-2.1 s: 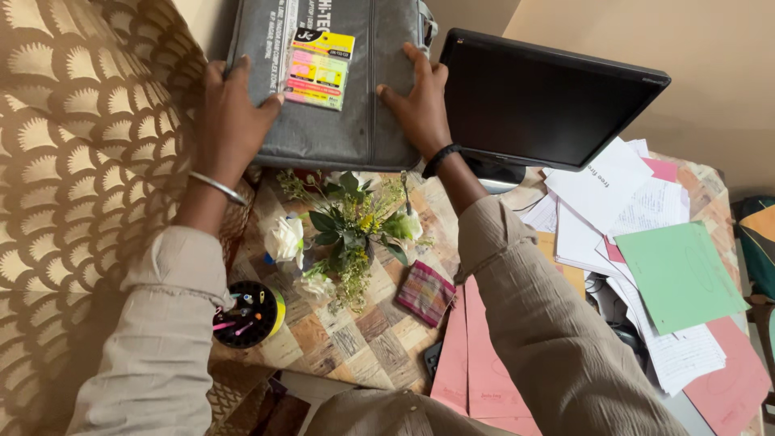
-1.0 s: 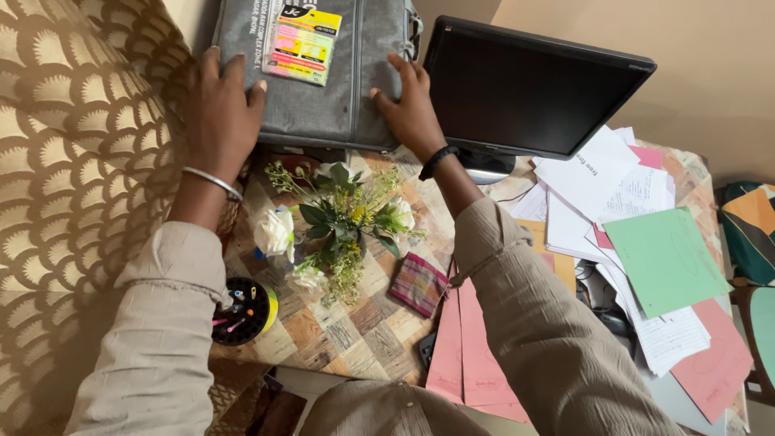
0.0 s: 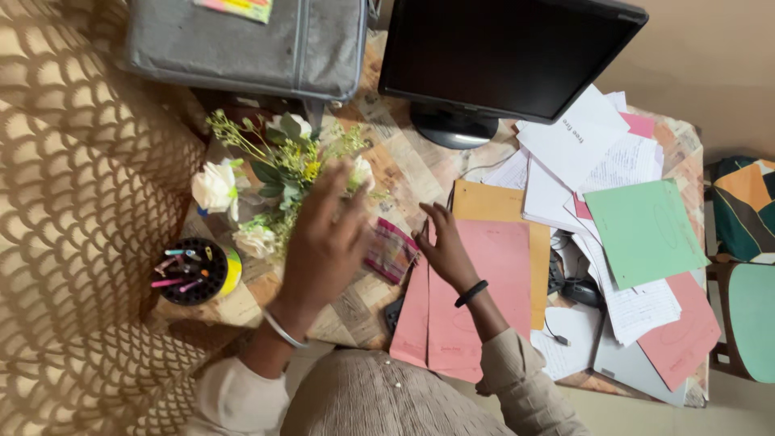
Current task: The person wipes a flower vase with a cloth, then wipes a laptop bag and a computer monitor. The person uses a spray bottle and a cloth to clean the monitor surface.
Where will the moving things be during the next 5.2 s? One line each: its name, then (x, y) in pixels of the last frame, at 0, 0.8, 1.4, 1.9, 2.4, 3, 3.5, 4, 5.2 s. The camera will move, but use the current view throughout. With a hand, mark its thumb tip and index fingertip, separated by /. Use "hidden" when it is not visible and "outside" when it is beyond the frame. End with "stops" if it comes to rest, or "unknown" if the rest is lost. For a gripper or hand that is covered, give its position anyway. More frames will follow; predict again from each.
pink plaid cloth: (390, 251) (402, 255) (417, 249) (447, 259) (459, 258) (442, 227) (422, 213) (394, 239) (383, 239)
left hand: (371, 220)/(366, 182) (398, 266)/(394, 235) (410, 254)/(393, 220) (439, 248)/(426, 233) (451, 246)/(441, 229) (432, 218)/(419, 211) (417, 213)/(404, 200) (391, 250)/(368, 224) (273, 251)/(234, 226)
right hand: (414, 232)/(423, 201) (413, 267)/(414, 236) (427, 261)/(426, 237) (457, 255)/(461, 233) (467, 261)/(469, 237) (455, 219)/(458, 200) (429, 217)/(432, 190) (407, 237)/(395, 216) (326, 275)/(304, 248)

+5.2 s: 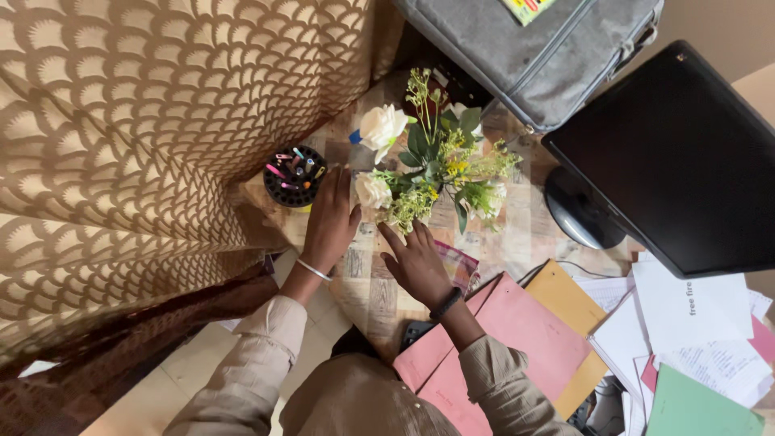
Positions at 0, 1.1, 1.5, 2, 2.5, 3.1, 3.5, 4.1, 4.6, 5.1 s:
pink plaid cloth: (455, 263) (455, 263) (455, 263) (455, 263) (455, 264) (442, 270) (442, 271) (451, 269) (506, 275) (536, 285)
spray bottle with blue nozzle: (357, 140) (353, 141) (350, 175) (343, 230) (383, 266) (428, 270) (432, 267) (438, 271) (490, 266) (526, 254)
left hand: (358, 206)/(346, 165) (359, 163)/(352, 135) (358, 195)/(342, 179) (358, 243)/(336, 233) (391, 281)/(372, 267) (422, 287)/(411, 265) (427, 283)/(416, 262) (435, 285)/(425, 259) (474, 286)/(471, 254) (510, 274)/(506, 247)
right hand: (383, 256)/(382, 221) (373, 235)/(373, 203) (377, 242)/(376, 210) (382, 260)/(380, 225) (414, 280)/(416, 244) (435, 289)/(445, 255) (425, 297)/(439, 256) (452, 282)/(452, 249) (506, 302)/(513, 265) (532, 312)/(542, 281)

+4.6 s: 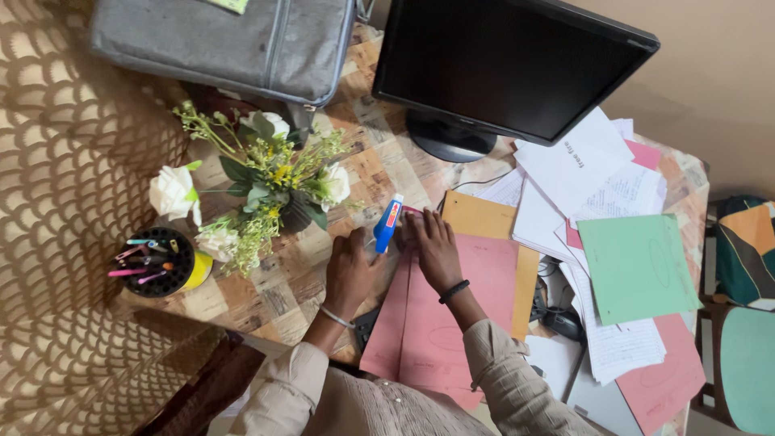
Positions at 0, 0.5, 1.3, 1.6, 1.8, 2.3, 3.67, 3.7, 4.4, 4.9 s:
pink plaid cloth: (411, 225) (441, 219) (447, 212) (452, 187) (461, 156) (449, 132) hidden hidden (522, 90) (533, 95)
spray bottle with blue nozzle: (385, 229) (412, 200) (418, 193) (427, 177) (428, 164) (404, 126) (473, 123) (476, 126) (496, 149) (503, 146)
left hand: (384, 254)/(364, 228) (411, 224)/(393, 203) (430, 209)/(419, 180) (440, 200)/(423, 151) (441, 186)/(429, 143) (427, 141)/(409, 114) (481, 149)/(471, 109) (483, 153)/(474, 112) (498, 174)/(494, 132) (505, 170)/(500, 133)
right hand: (427, 247)/(414, 213) (453, 242)/(447, 211) (458, 238)/(453, 208) (463, 211)/(460, 178) (470, 184)/(470, 144) (461, 159)/(458, 117) (472, 179)/(473, 149) (473, 179)/(475, 151) (527, 118)/(539, 74) (530, 130)/(551, 84)

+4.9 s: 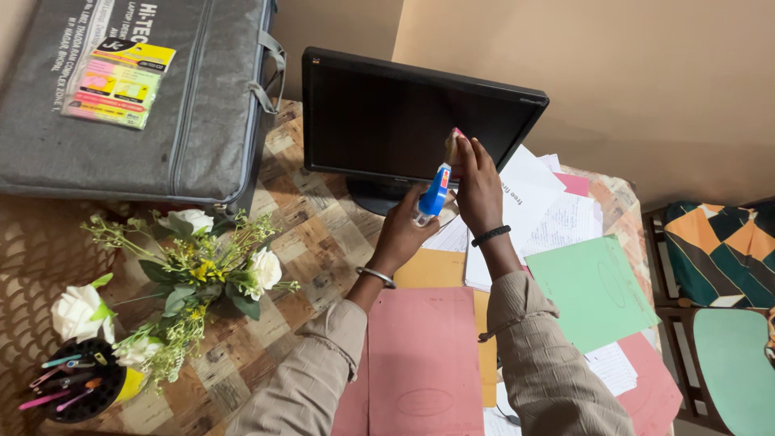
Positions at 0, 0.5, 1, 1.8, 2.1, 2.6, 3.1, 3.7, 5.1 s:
pink plaid cloth: (453, 148) (495, 142) (513, 140) (522, 151) (518, 153) (471, 159) (423, 159) (381, 155) (374, 168)
spray bottle with blue nozzle: (432, 199) (478, 188) (492, 180) (491, 201) (486, 200) (443, 218) (394, 215) (350, 203) (328, 185)
left hand: (438, 221)/(427, 187) (484, 211)/(474, 175) (496, 202)/(488, 168) (496, 223)/(487, 192) (490, 224)/(481, 194) (451, 237)/(440, 209) (407, 235)/(391, 209) (366, 217)/(344, 195) (352, 196)/(323, 176)
right hand: (458, 177)/(465, 137) (498, 166)/(508, 135) (516, 165)/(524, 133) (529, 178)/(536, 139) (525, 177)/(531, 141) (481, 183)/(480, 150) (442, 183)/(434, 146) (402, 180)/(388, 141) (397, 191)/(382, 152)

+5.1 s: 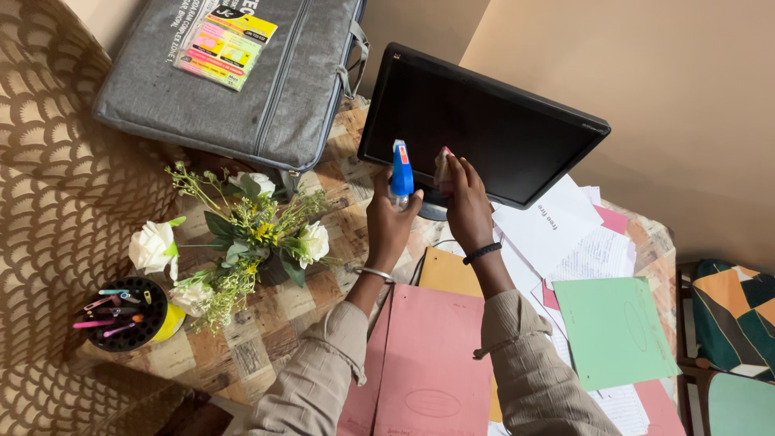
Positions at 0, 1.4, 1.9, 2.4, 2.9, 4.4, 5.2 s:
pink plaid cloth: (442, 168) (530, 210) (532, 200) (542, 143) (556, 132) (471, 148) (442, 169)
spray bottle with blue nozzle: (401, 177) (505, 252) (497, 241) (511, 178) (516, 133) (397, 236) (376, 243)
left hand: (421, 191)/(397, 167) (504, 275)/(500, 241) (500, 263)/(495, 226) (518, 205)/(506, 171) (528, 161)/(510, 132) (417, 249)/(398, 217) (395, 259)/(372, 221)
right hand: (460, 195)/(454, 155) (533, 232)/(544, 201) (537, 225)/(545, 190) (547, 176)/(558, 137) (563, 158)/(574, 119) (487, 176)/(483, 135) (456, 192)/(452, 156)

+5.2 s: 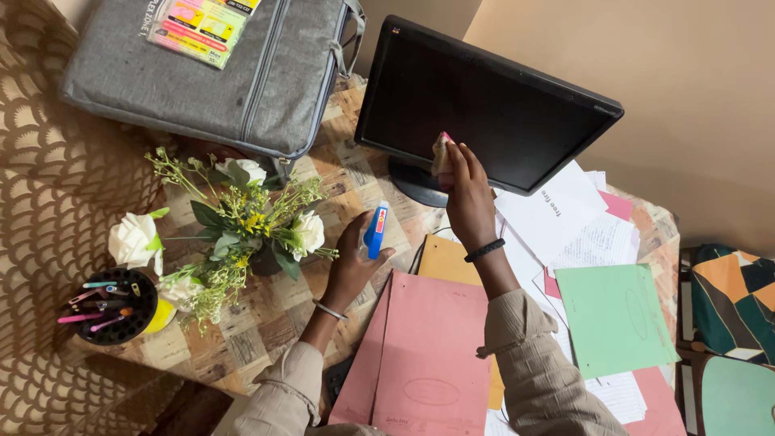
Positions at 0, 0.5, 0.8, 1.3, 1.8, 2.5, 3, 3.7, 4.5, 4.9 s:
pink plaid cloth: (442, 157) (447, 165) (450, 164) (459, 148) (459, 112) (462, 51) (451, 48) (438, 44) (448, 36) (410, 28)
left hand: (392, 251)/(369, 212) (385, 298)/(371, 272) (418, 305)/(420, 276) (425, 232)/(430, 203) (425, 238)/(423, 200) (414, 220)/(420, 202) stops
right hand: (457, 182)/(454, 144) (461, 190)/(460, 150) (465, 189)/(460, 150) (474, 177)/(470, 134) (472, 141)/(469, 100) (457, 80)/(447, 35) (444, 79)/(432, 31) (437, 76)/(416, 42) (448, 72)/(435, 31) (416, 59)/(389, 33)

